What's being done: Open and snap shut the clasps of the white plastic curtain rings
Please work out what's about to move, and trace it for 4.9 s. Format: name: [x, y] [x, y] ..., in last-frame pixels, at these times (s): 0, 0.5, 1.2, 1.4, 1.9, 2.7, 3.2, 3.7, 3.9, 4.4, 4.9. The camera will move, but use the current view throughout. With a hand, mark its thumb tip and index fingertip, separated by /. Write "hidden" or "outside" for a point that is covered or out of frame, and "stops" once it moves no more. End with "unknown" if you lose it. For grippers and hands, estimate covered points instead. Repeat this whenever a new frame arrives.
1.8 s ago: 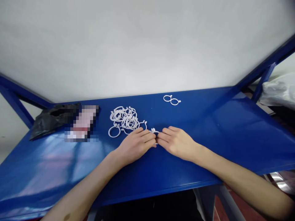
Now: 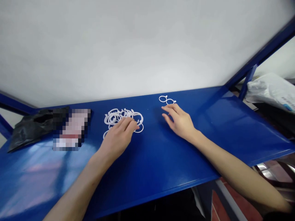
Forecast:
pile of white curtain rings: [118, 120] [119, 121] [117, 125] [120, 125] [124, 124] [126, 123] [129, 124] [133, 124] [135, 126] [135, 128] [130, 129]
small bunch of white curtain rings: [136, 118] [130, 117] [141, 122] [147, 122] [150, 121] [150, 121] hidden hidden hidden hidden hidden
white plastic curtain ring: [170, 102] [172, 103] [160, 108] [157, 113] [159, 111] hidden hidden hidden hidden hidden hidden
white plastic curtain ring: [163, 99] [163, 99] [158, 106] [155, 111] [158, 109] hidden hidden hidden hidden hidden hidden
left hand: [137, 127]/[136, 130] [132, 124]/[133, 120] [142, 126]/[141, 123] [142, 127]/[142, 125] [144, 131]/[145, 129] [143, 131]/[144, 133] [129, 119]/[132, 116] [142, 131]/[137, 113] [139, 127]/[136, 110] [136, 128]/[130, 110] [126, 124]/[127, 108]
right hand: [165, 114]/[161, 108] [171, 105]/[170, 107] [159, 111]/[159, 112] [156, 116]/[157, 116] [160, 115]/[160, 115] [150, 132]/[150, 133] [148, 129]/[143, 123] [141, 139]/[143, 119] [143, 135]/[147, 127] [145, 126]/[148, 123] [141, 119]/[142, 117]

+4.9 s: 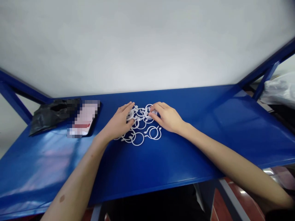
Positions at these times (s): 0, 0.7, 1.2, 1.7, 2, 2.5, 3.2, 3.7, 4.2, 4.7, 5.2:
pile of white curtain rings: [138, 123] [138, 126] [141, 126] [140, 125] [137, 125] [138, 125] [134, 122] stops
white plastic curtain ring: hidden hidden hidden hidden hidden hidden [164, 123] [165, 123] [164, 124] [162, 129] [163, 125]
left hand: [133, 118]/[135, 103] [143, 125]/[135, 103] [146, 128]/[141, 105] [139, 112]/[138, 107] [126, 105]/[130, 103] [141, 125]/[133, 104] [150, 130]/[152, 116] [151, 126]/[151, 118] [152, 128]/[154, 120] [156, 129]/[157, 114] [148, 121]/[153, 117]
right hand: [149, 114]/[150, 112] [146, 131]/[145, 114] [150, 120]/[150, 116] [148, 124]/[151, 118] [147, 130]/[147, 117] [146, 136]/[143, 114] [159, 108]/[156, 107] [165, 130]/[163, 119] [163, 130]/[159, 119] [162, 137]/[157, 125] [162, 133]/[159, 120]

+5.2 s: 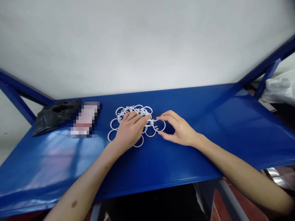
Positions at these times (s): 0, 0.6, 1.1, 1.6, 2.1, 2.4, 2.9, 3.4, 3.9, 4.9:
white plastic curtain ring: [159, 125] [160, 126] [159, 132] [160, 124] [159, 126] [156, 123] [156, 131] [187, 112] stops
left hand: [146, 121]/[151, 117] [146, 122]/[152, 118] [143, 121]/[152, 116] [143, 122]/[149, 115] [152, 124]/[153, 125] [149, 122]/[150, 122] [152, 128]/[153, 134] [155, 134]/[152, 134] [158, 131]/[155, 133] [149, 129]/[152, 132]
right hand: [160, 133]/[157, 120] [158, 133]/[158, 120] [158, 140]/[154, 127] [158, 132]/[157, 118] [157, 134]/[154, 121] [163, 127]/[160, 119] [162, 133]/[156, 134] [188, 107]/[187, 104] [155, 139]/[157, 135] [161, 134]/[156, 134]

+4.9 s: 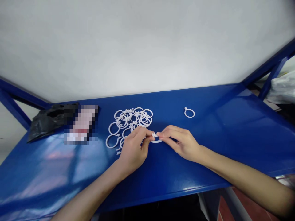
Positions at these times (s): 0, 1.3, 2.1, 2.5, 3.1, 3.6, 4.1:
white plastic curtain ring: [156, 138] [198, 114] stops
white plastic curtain ring: hidden [152, 122] [162, 123] [159, 133] [158, 137] [187, 107] hidden
left hand: [150, 134]/[152, 138] [149, 129]/[154, 127] [152, 132]/[154, 129] [153, 132]/[155, 133] [156, 136]/[156, 137] [148, 129]/[149, 129] [151, 131]/[153, 130]
right hand: [162, 140]/[158, 139] [162, 128]/[155, 120] [166, 128]/[163, 123] [165, 136]/[159, 133] [162, 136]/[156, 136] [188, 102]/[189, 102] [171, 115]/[169, 110]

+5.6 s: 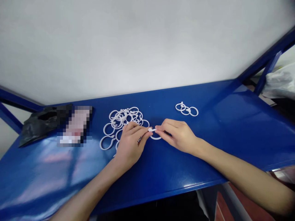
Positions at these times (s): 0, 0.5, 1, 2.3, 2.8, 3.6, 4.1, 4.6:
white plastic curtain ring: [156, 134] [155, 138] [186, 104] stops
white plastic curtain ring: [145, 125] [145, 125] [145, 126] [154, 136] [151, 138] [185, 95] [185, 100] [187, 101]
left hand: [150, 132]/[152, 131] [149, 134]/[153, 134] [144, 130]/[145, 130] [149, 134]/[149, 137] [149, 134]/[150, 138] [141, 128]/[142, 123] [140, 128]/[140, 128] [142, 127]/[142, 130]
right hand: [158, 131]/[158, 133] [157, 135]/[154, 136] [189, 101]/[188, 101] [158, 136]/[154, 136] [155, 141]/[153, 143] [190, 92]/[190, 93] [190, 98]/[190, 100] [180, 100]/[178, 100]

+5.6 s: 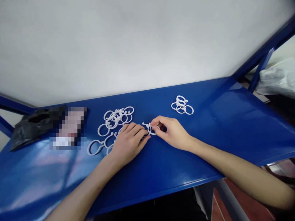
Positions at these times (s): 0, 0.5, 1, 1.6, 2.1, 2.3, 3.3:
white plastic curtain ring: [153, 129] [149, 130] [145, 134] [159, 115] [192, 97] [193, 101] [189, 102]
left hand: [149, 136]/[148, 134] [144, 130]/[144, 128] [143, 131]/[146, 133] [147, 134]/[147, 136] [147, 138]/[148, 136] [148, 138]/[148, 136] [143, 131]/[141, 126]
right hand: [153, 127]/[152, 127] [152, 129]/[151, 128] [152, 134]/[150, 136] [158, 117]/[158, 118] [192, 99]/[194, 99] [188, 104]/[190, 103] [154, 130]/[152, 126]

